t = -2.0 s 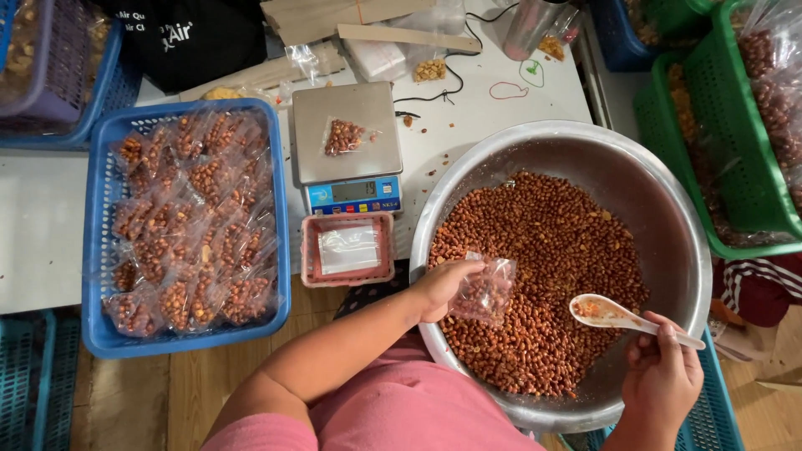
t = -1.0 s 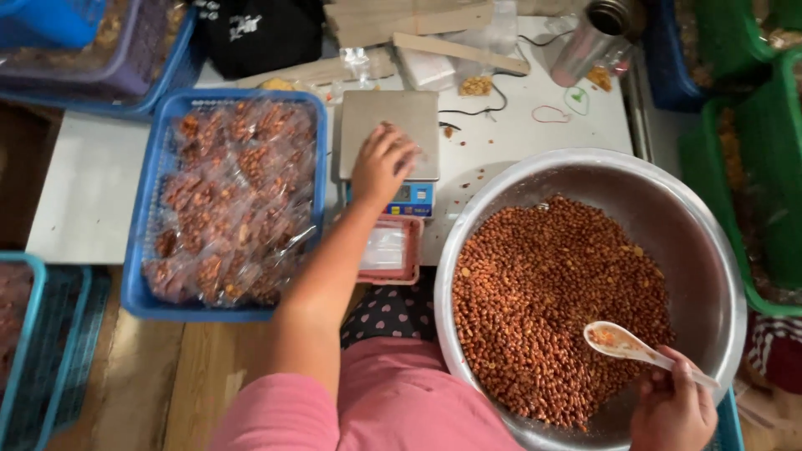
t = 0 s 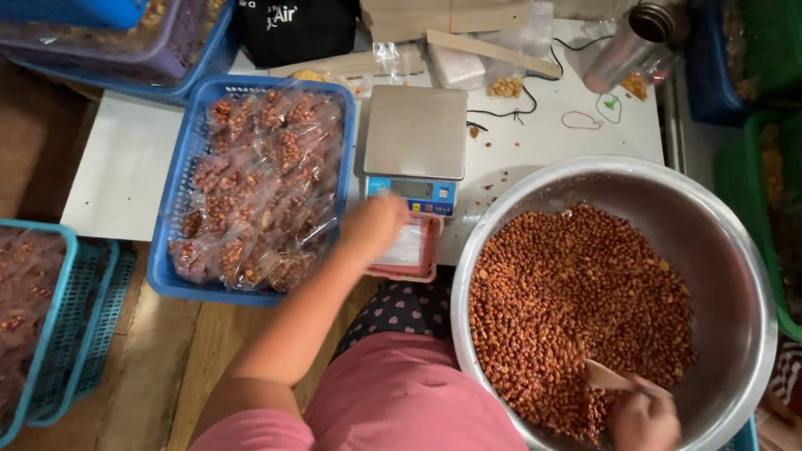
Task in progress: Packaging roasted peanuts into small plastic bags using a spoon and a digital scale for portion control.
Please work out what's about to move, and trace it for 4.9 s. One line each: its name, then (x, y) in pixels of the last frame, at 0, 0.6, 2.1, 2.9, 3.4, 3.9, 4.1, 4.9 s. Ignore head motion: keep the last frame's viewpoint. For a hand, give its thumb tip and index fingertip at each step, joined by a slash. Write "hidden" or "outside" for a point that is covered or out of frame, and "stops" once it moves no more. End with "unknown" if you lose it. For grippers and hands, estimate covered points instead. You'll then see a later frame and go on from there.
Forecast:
white plastic spoon: (617, 380) (601, 331) (612, 348) (622, 337) (638, 323) (644, 314) (669, 314) (651, 353)
small clear peanut bag: hidden (418, 242) (497, 191) (433, 160) (433, 160) (433, 160) (433, 160) (468, 211)
small clear peanut bag: hidden hidden hidden (425, 234) (544, 309) (571, 315) (569, 302) (432, 126)
left hand: (394, 214)/(390, 212) (410, 240)/(414, 232) (509, 184)/(509, 197) (422, 213)/(424, 211) (541, 288)/(545, 299) (562, 334)/(566, 306) (563, 298)/(578, 295) (458, 192)/(459, 188)
right hand: (637, 389)/(634, 382) (644, 338)/(623, 330) (631, 351)/(612, 345) (663, 344)/(645, 334) (683, 331)/(665, 321) (670, 334)/(655, 322) (706, 341)/(692, 324) (693, 374)/(680, 360)

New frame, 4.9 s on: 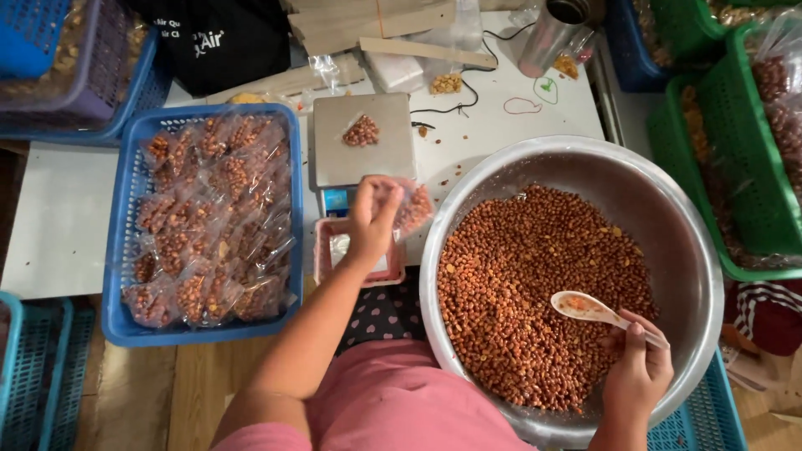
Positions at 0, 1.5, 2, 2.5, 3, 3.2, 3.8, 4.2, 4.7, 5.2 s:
white plastic spoon: (601, 314) (556, 310) (607, 305) (613, 299) (619, 321) (624, 325) (614, 315) (566, 300) (563, 306) (582, 294)
small clear peanut bag: (409, 208) (369, 149) (369, 149) (369, 149) (347, 156) (342, 151) (202, 158) hidden hidden hidden
small clear peanut bag: (361, 130) (410, 145) (524, 303) (521, 303) (367, 162) (349, 152) (211, 159) hidden hidden hidden
small clear peanut bag: hidden hidden hidden hidden hidden hidden hidden (377, 242) (375, 244) (469, 258)
left hand: (398, 192)/(398, 187) (417, 136)/(405, 106) (518, 320)/(542, 276) (521, 325)/(536, 283) (373, 167)/(370, 164) (347, 153)/(348, 140) (224, 181)/(215, 148) (359, 246)/(367, 238) (367, 242)/(365, 232) (472, 250)/(487, 264)
right hand: (639, 327)/(627, 316) (581, 314)/(571, 307) (642, 315)/(627, 304) (659, 315)/(645, 303) (663, 335)/(649, 323) (671, 338)/(656, 329) (656, 325)/(643, 318) (582, 311)/(567, 314) (595, 303)/(579, 300) (620, 291)/(600, 284)

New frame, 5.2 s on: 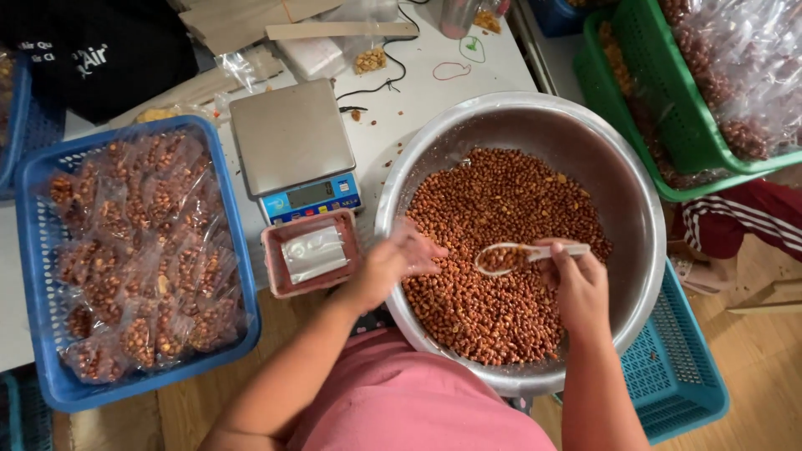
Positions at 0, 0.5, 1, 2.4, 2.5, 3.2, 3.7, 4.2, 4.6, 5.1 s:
white plastic spoon: (526, 256) (525, 247) (519, 279) (557, 241) (561, 239) (533, 247) (526, 284) (537, 256) (545, 249) (550, 251)
small clear peanut bag: (411, 244) (470, 269) (342, 163) (297, 165) (297, 165) (297, 165) (301, 160) (304, 156) (465, 277) (447, 279)
small clear peanut bag: hidden hidden hidden (460, 280) (468, 276) (467, 269) (335, 127) (284, 133) stops
left hand: (413, 236)/(430, 246) (477, 285)/(472, 266) (349, 159)/(358, 161) (463, 269)/(475, 270) (468, 278)/(468, 273) (475, 284)/(475, 262) (342, 131)/(346, 133) (303, 150)/(309, 146) (461, 292)/(481, 248) (448, 269)/(461, 263)
right hand: (559, 245)/(541, 242) (554, 255)/(537, 254) (524, 272)/(509, 274) (600, 232)/(578, 228) (605, 231)/(584, 228) (559, 263)/(541, 259) (550, 278)/(538, 277) (570, 258)/(553, 250) (581, 248)/(564, 240) (589, 252)/(573, 245)

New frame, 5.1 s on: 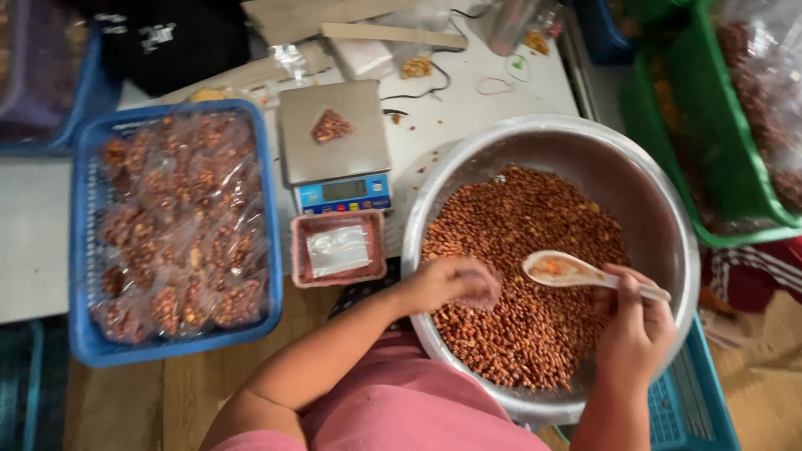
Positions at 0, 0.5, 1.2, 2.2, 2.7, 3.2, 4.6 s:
white plastic spoon: (586, 274) (530, 279) (579, 277) (598, 296) (604, 322) (607, 337) (573, 297)
small clear peanut bag: (477, 288) (343, 134) (338, 145) (327, 143) (84, 174) hidden hidden
small clear peanut bag: (331, 127) (399, 190) (497, 281) (334, 146) (98, 175) hidden hidden
left hand: (480, 279)/(494, 274) (363, 146)/(346, 105) (502, 295)/(521, 268) (338, 163)/(339, 140) (118, 162)/(108, 155) (329, 242)/(325, 237) (347, 248)/(358, 246)
right hand: (629, 282)/(612, 272) (556, 282)/(544, 277) (614, 285)/(600, 275) (639, 314)/(622, 304) unknown

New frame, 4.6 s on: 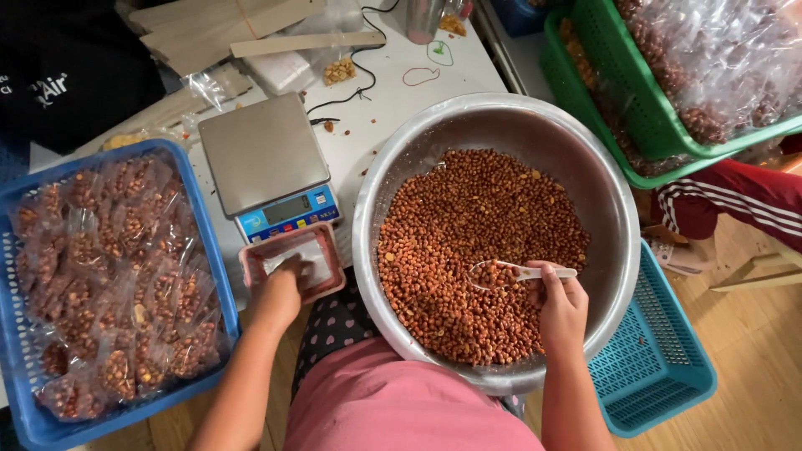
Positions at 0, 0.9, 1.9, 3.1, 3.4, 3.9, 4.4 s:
white plastic spoon: (518, 273) (517, 241) (502, 271) (497, 256) (547, 269) (546, 282) (541, 283)
small clear peanut bag: (301, 261) (450, 276) (262, 182) (262, 182) (262, 182) (268, 197) (397, 262)
small clear peanut bag: hidden hidden (313, 257) (446, 278) (372, 212) (254, 161) (254, 161)
left hand: (294, 272)/(307, 267) (467, 301)/(467, 271) (290, 259)/(292, 256) (446, 296)/(450, 266) (375, 210)/(385, 212) (283, 206)/(267, 200) (386, 254)/(394, 229)
right hand: (549, 268)/(533, 263) (544, 257)/(528, 263) (531, 266)/(514, 264) (519, 273)/(505, 264) (578, 287)/(568, 270) (580, 294)/(568, 286) (577, 294)/(566, 283)

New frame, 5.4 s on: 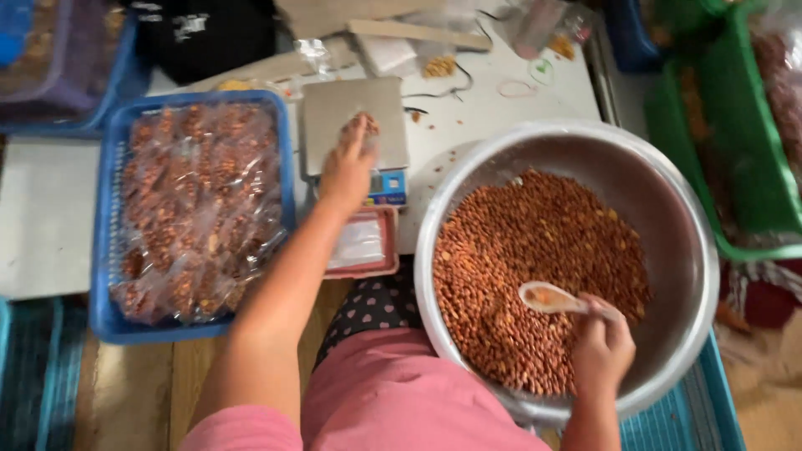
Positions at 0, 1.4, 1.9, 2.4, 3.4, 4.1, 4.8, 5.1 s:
white plastic spoon: (561, 301) (606, 313) (605, 311) (604, 310) (568, 303) (607, 268) (575, 310) (562, 306)
small clear peanut bag: (360, 148) (355, 143) (344, 177) (218, 196) hidden hidden hidden hidden
small clear peanut bag: (365, 125) (411, 193) (335, 171) (220, 198) hidden hidden hidden hidden
small clear peanut bag: hidden hidden hidden hidden (387, 240) (508, 284) (345, 148) (345, 148)
left hand: (372, 160)/(377, 139) (420, 196)/(426, 193) (342, 166)/(335, 156) (261, 208)/(230, 178) (390, 228)/(401, 238) (513, 282)/(527, 267) (361, 241)/(360, 232) (357, 212)/(360, 212)
right hand: (594, 314)/(585, 303) (644, 334)/(633, 320) unknown

